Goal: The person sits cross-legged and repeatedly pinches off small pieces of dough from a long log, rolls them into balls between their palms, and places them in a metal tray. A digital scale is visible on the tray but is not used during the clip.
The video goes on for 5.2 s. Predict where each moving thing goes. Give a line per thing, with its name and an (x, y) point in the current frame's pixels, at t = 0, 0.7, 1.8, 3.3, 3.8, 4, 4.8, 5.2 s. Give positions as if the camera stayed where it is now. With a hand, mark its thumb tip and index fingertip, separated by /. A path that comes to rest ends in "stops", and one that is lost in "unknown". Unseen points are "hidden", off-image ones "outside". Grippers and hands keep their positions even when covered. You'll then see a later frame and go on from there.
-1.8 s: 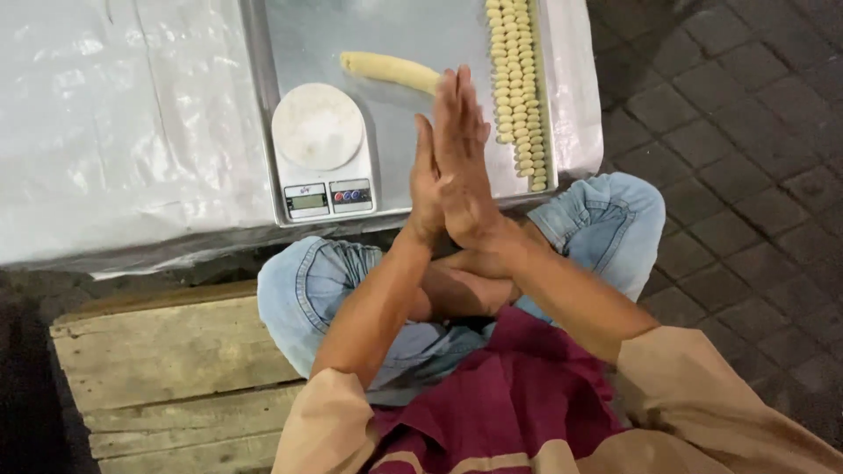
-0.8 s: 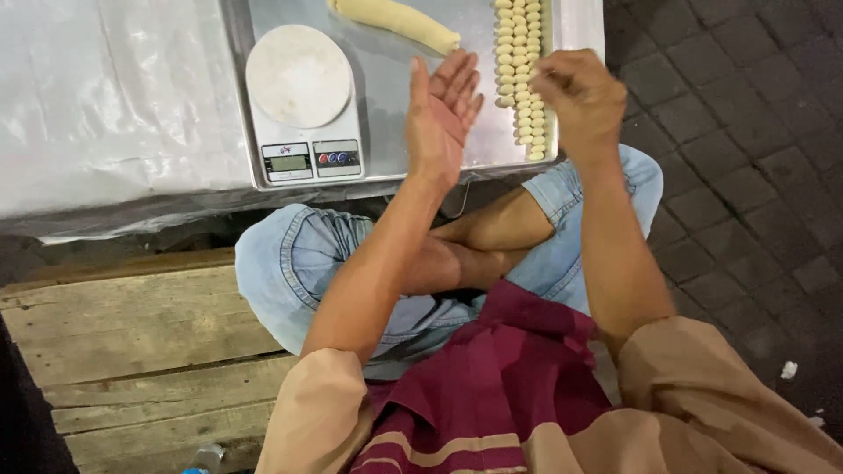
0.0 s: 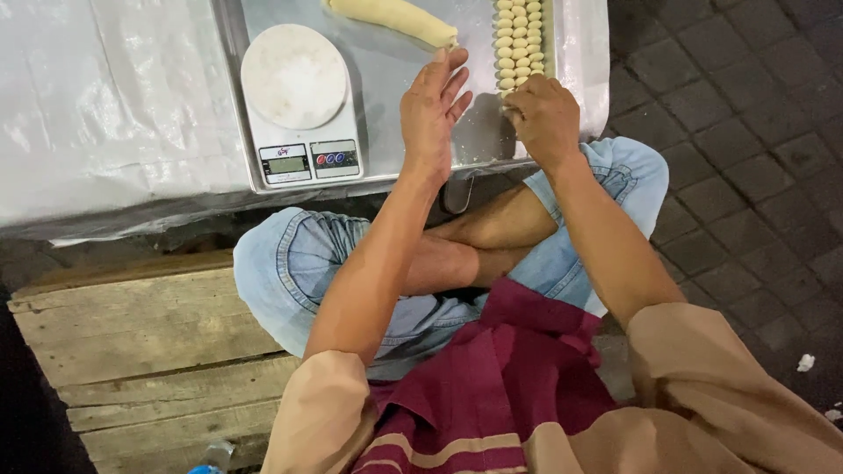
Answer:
long yellow dough log: (393, 15) (393, 15) outside outside outside outside outside outside
small dough piece: hidden hidden hidden hidden (444, 33) (455, 3) (336, 42) (375, 34)
left hand: (441, 57)/(460, 53) (430, 58)/(432, 48) (454, 91)/(437, 20) (433, 69)/(427, 27) (436, 63)/(425, 29) (441, 63)/(427, 27) (331, 47)/(335, 47) (322, 64)/(330, 55)
right hand: (508, 108)/(508, 105) (522, 97)/(521, 90) (444, 28)/(444, 19) (442, 52)/(444, 22) (445, 35)/(443, 36) (456, 7)/(444, 8) (441, 22)/(437, 22) (441, 25)/(437, 23)

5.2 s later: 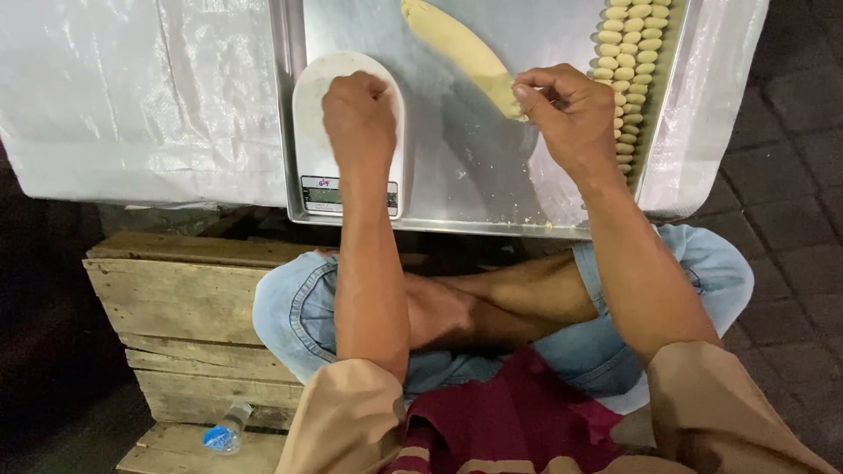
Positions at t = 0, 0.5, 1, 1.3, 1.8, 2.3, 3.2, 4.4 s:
small dough piece: (439, 85) (503, 90) (509, 95) (504, 96) (506, 93) (516, 91) (513, 95) hidden
left hand: (378, 102)/(390, 90) (498, 86)/(500, 84) (499, 85)/(499, 112) (502, 97)/(504, 80) (511, 96)/(499, 98) (510, 92)/(512, 83) (508, 89)/(515, 96) (501, 80)/(514, 129)
right hand: (517, 90)/(514, 87) (503, 101)/(506, 101) (504, 102)/(512, 94) (506, 102)/(507, 103) (507, 105)/(500, 103) (511, 100)/(511, 93) (506, 105)/(508, 83) (569, 117)/(556, 50)

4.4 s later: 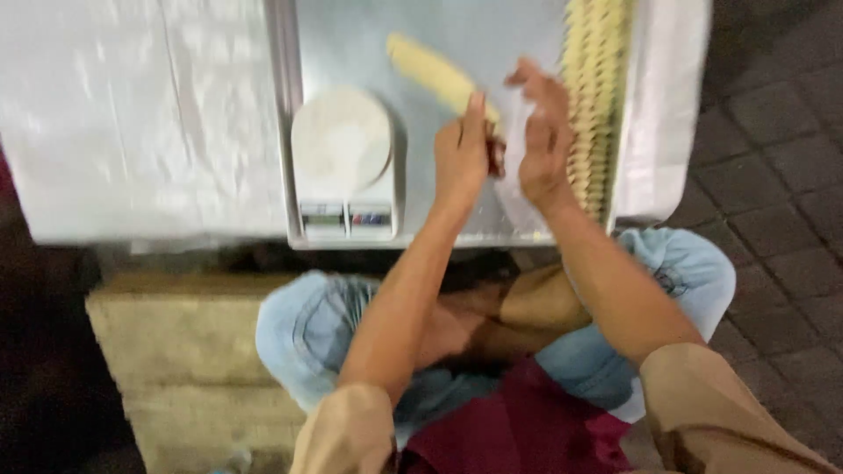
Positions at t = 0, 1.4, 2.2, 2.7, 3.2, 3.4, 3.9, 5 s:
left hand: (479, 81)/(495, 126) (400, 152)/(488, 122) (418, 238)/(435, 151) (391, 195)/(438, 110) (459, 165)/(517, 135) (480, 189)/(495, 151) (462, 121)/(500, 115) (444, 160)/(510, 157)
right hand: (542, 106)/(525, 51) (413, 282)/(452, 176) (436, 225)/(459, 97) (399, 279)/(407, 186) (472, 223)/(490, 138) (439, 205)/(451, 121) (389, 356)/(376, 278) (425, 203)/(477, 102)

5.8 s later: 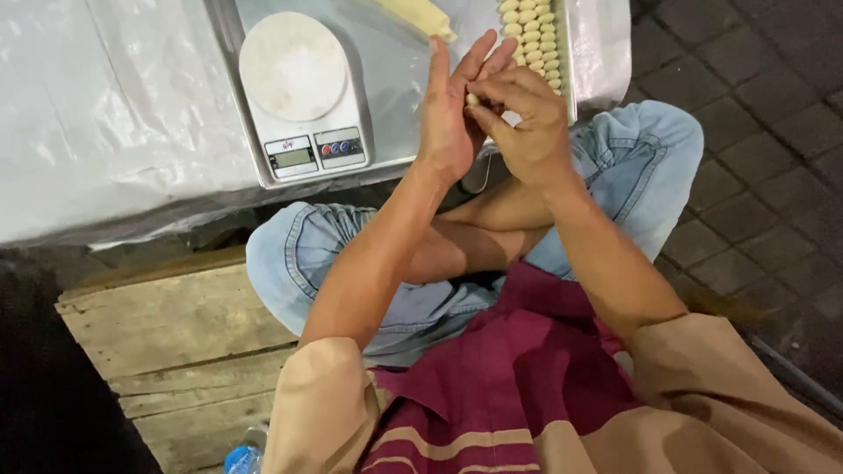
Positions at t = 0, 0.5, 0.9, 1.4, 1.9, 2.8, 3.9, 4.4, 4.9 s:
small dough piece: (473, 99) (477, 99) (481, 100) (486, 101) (538, 107) (533, 118) (533, 118) hidden hidden
left hand: (432, 49)/(496, 33) (457, 46)/(500, 32) (447, 53)/(509, 68) (445, 45)/(515, 44) (444, 41)/(480, 42) (452, 27)/(466, 32) (453, 19)/(466, 13) (420, 62)/(417, 25) (430, 89)/(432, 30)
right hand: (471, 107)/(470, 89) (509, 37)/outside (463, 37)/outside (486, 99)/(485, 94) (541, 109)/(544, 100) (552, 103)/(550, 102) (553, 107)/(556, 117) (468, 67)/(481, 45) (435, 31)/(439, 37)

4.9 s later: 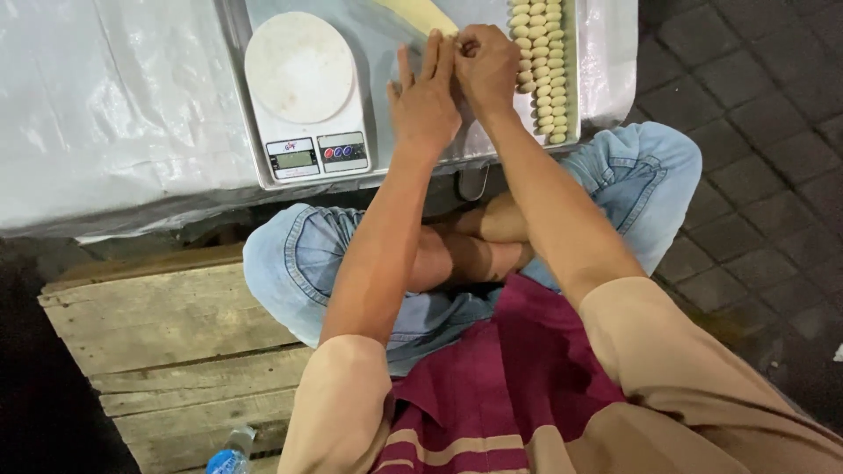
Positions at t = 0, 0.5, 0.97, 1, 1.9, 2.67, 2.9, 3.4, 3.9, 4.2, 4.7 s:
small dough piece: hidden (469, 100) (438, 70) (408, 64) (494, 115) (497, 104) (502, 104) stops
left hand: (441, 98)/(447, 39) (455, 96)/(450, 61) (424, 72)/(431, 75) (393, 71)/(399, 69) (494, 119)/(486, 105) (494, 110)/(479, 91) (502, 107)/(496, 104) (504, 103)/(501, 101) (513, 103)/(507, 97) (503, 101)/(505, 93) (507, 105)/(501, 96)
right hand: (449, 40)/(453, 47) (469, 100)/(470, 88) (525, 109)/(531, 81) (529, 112)/(534, 88) (500, 115)/(505, 106) (496, 116)/(500, 97) (500, 113)/(505, 103) (513, 109)/(511, 103) (510, 105)/(514, 98) (510, 102)/(511, 99) (513, 98)/(513, 93)

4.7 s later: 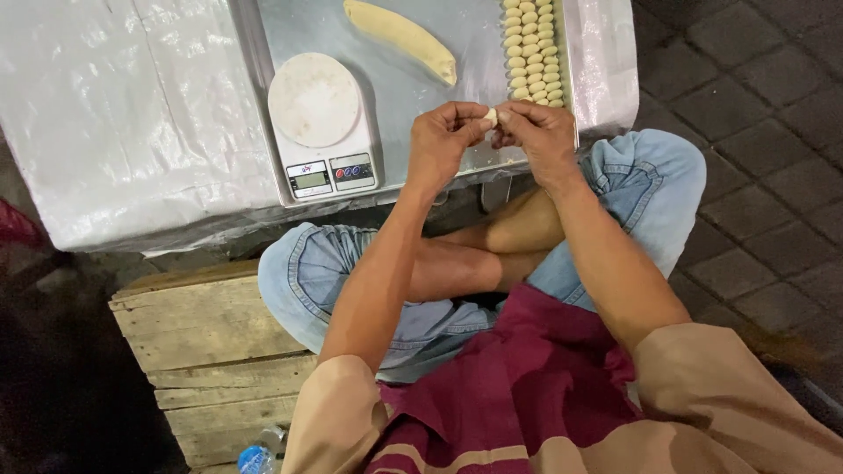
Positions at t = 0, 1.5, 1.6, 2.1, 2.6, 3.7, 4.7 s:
small dough piece: (491, 116) (423, 69) (408, 68) (424, 76) (484, 106) (476, 99) hidden
left hand: (489, 120)/(485, 112) (419, 80)/(417, 69) (404, 77)/(401, 66) (421, 81)/(419, 70) (475, 104)/(480, 98) (472, 104)/(473, 89) (450, 102)/(514, 104)
right hand: (497, 113)/(498, 109) (485, 109)/(484, 110) (471, 99)/(473, 95) (451, 77)/(449, 79) (482, 108)/(482, 102) (481, 103)/(484, 91) (475, 131)/(477, 8)

